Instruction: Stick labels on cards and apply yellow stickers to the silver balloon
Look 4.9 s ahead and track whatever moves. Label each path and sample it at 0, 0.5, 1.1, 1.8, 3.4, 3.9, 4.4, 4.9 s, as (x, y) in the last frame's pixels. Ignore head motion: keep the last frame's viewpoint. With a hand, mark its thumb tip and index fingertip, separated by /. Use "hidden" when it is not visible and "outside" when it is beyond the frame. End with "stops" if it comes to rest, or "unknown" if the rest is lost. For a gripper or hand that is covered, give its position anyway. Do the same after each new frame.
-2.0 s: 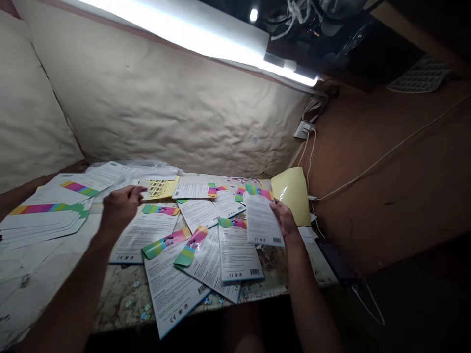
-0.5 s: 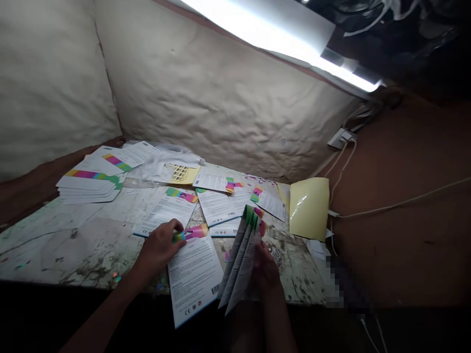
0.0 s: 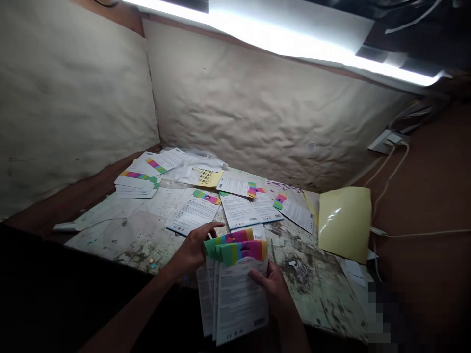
stack of balloon packets: (237, 289) (253, 263) (252, 263) (242, 244) (255, 254) (269, 254) (286, 253) (289, 251)
white backing sheet: hidden hidden hidden (206, 204) (206, 204) (206, 204) (206, 202) (217, 200)
left hand: (218, 251)/(227, 227) (209, 212)/(206, 196) (199, 215)/(184, 191) (233, 260)/(228, 220) (231, 263)/(236, 233) (220, 175)/(218, 171) (204, 206)/(198, 193) (220, 196)/(220, 197)
right hand: (254, 269)/(251, 260) (272, 258)/(268, 247) (273, 258)/(269, 247) (239, 260)/(250, 238) unknown

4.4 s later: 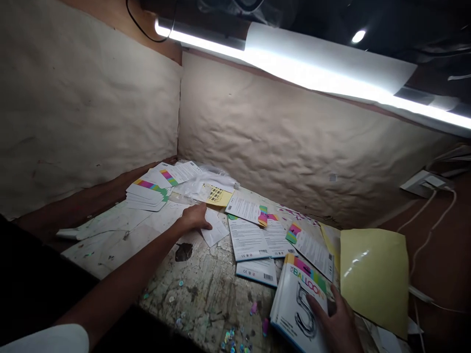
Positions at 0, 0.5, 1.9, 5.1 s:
stack of balloon packets: (302, 306) (312, 308) stops
white backing sheet: (215, 228) (232, 236) (259, 243) (220, 189)
left hand: (211, 229)/(206, 212) (231, 222)/(230, 222) unknown
right hand: (315, 291)/(332, 281) (239, 231)/(242, 219) (245, 240)/(245, 237) (276, 245)/(270, 241)

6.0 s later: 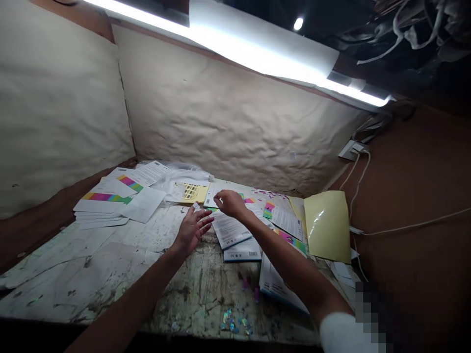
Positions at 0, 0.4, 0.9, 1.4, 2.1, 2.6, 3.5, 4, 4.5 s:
stack of balloon packets: (286, 275) (286, 275) (286, 275) (286, 275) (286, 275) (296, 266) (287, 263) (259, 247) (236, 234)
long white paper strip: hidden hidden hidden hidden (333, 336) (290, 327) (292, 309) (277, 294) (261, 270)
balloon packet with rainbow header: (213, 195) (213, 195) (222, 196) (226, 198) (226, 198) (226, 198) (226, 198) (226, 198) hidden
left hand: (205, 211)/(203, 208) (203, 210)/(199, 208) (208, 211)/(188, 191) (224, 229)/(219, 203) (284, 261)/(256, 231) (281, 265)/(260, 236) (268, 257)/(244, 220) unknown
right hand: (216, 201)/(215, 201) (201, 190)/(204, 185) (232, 191)/(231, 191) (298, 253)/(302, 240) (337, 278)/(328, 275) (306, 277)/(298, 272) (301, 292)/(292, 278) (282, 256)/(270, 251) (248, 224)/(249, 225)

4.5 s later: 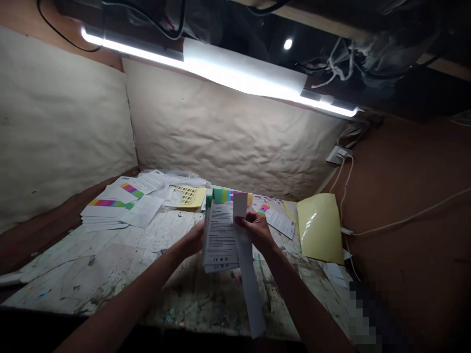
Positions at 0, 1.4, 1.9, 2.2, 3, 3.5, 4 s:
stack of balloon packets: (224, 230) (199, 209) (186, 205) (187, 198) (198, 211) stops
long white paper strip: (247, 263) (202, 202) (200, 197) (188, 200) (196, 205) (196, 209) (196, 210)
left hand: (209, 214)/(219, 211) (193, 207)/(187, 196) (182, 205)/(165, 194) (183, 205)/(163, 189) (188, 208)/(175, 191) (194, 213)/(177, 191) (194, 212)/(180, 192)
right hand: (235, 222)/(237, 224) (214, 207)/(222, 209) (208, 198)/(205, 194) (196, 202)/(201, 192) (201, 213)/(199, 210) (201, 219)/(198, 211) (202, 217)/(198, 211)

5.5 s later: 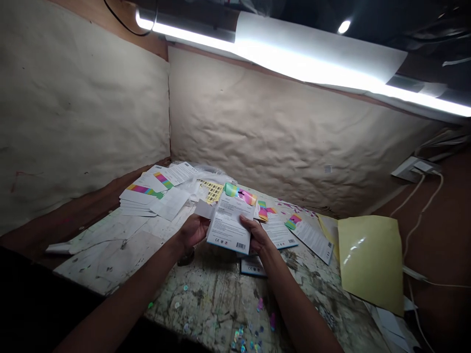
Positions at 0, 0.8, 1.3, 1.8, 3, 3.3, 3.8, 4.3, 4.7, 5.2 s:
stack of balloon packets: (232, 220) (229, 218) (229, 217) (224, 219) (224, 217) (228, 222) (224, 234) (219, 218) (217, 211) (219, 210)
left hand: (212, 207)/(222, 206) (217, 211)/(222, 204) (217, 210)/(217, 203) (219, 215)/(214, 204) (218, 213)/(201, 192) (223, 219)/(208, 194) (223, 221)/(216, 204) (216, 212)/(193, 191) stops
right hand: (240, 217)/(234, 214) (237, 222)/(231, 212) (236, 222)/(231, 211) (230, 224)/(225, 215) (229, 223)/(224, 217) (245, 201)/(244, 193) (209, 196)/(208, 200) (225, 198)/(223, 198) (230, 216)/(230, 217) (228, 214)/(232, 213)

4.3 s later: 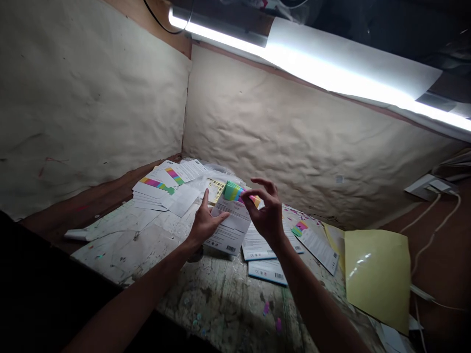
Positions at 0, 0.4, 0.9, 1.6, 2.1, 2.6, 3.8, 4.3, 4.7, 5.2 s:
stack of balloon packets: (231, 219) (229, 212) (231, 211) (245, 227) (251, 232) (246, 242) hidden hidden hidden hidden
long white paper strip: (231, 216) (229, 210) (231, 209) (245, 224) (251, 226) hidden hidden hidden hidden hidden
balloon packet with rainbow header: hidden hidden hidden hidden (255, 209) (255, 209) (255, 209) (255, 209) (255, 209) (293, 195)
left hand: (229, 213)/(206, 190) (227, 209)/(204, 189) (228, 211)/(206, 189) (240, 224)/(238, 218) (244, 228)/(238, 212) (243, 256)/(256, 230) unknown
right hand: (242, 200)/(240, 200) (242, 218)/(241, 219) (240, 216)/(243, 215) (258, 225)/(251, 222) (263, 237)/(255, 230) (240, 263)/(260, 228) (280, 254)/(303, 234) (316, 264)/(325, 249) (293, 229)/(291, 229) (311, 202)/(306, 202)

